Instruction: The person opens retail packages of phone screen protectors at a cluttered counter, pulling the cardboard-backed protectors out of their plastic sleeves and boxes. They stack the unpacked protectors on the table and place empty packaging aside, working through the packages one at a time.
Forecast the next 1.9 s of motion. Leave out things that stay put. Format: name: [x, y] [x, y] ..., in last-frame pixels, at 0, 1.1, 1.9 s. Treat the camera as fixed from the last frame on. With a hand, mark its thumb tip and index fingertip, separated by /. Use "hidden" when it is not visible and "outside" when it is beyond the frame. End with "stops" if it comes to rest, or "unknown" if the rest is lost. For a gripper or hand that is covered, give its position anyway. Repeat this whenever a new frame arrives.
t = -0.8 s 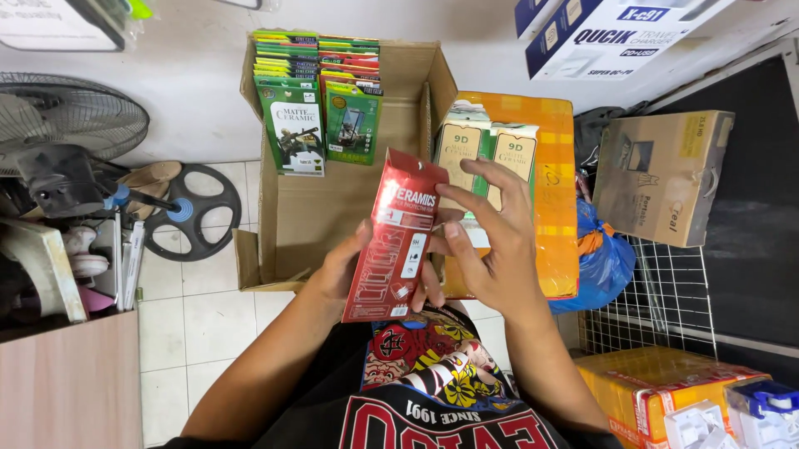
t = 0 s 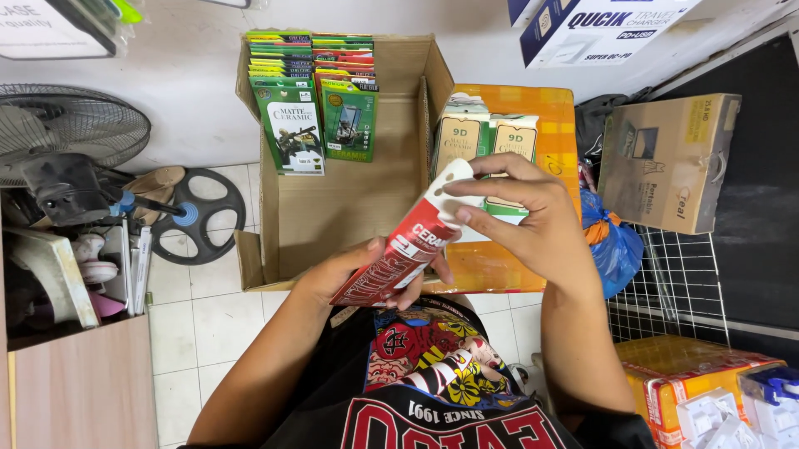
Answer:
red Ceramics screen protector package: [402, 246] [410, 261] [412, 259]
left hand: [370, 237]/[442, 255] [392, 244]/[455, 268] [392, 238]/[455, 256]
right hand: [465, 213]/[455, 190] [463, 236]/[453, 227] [469, 238]/[461, 225]

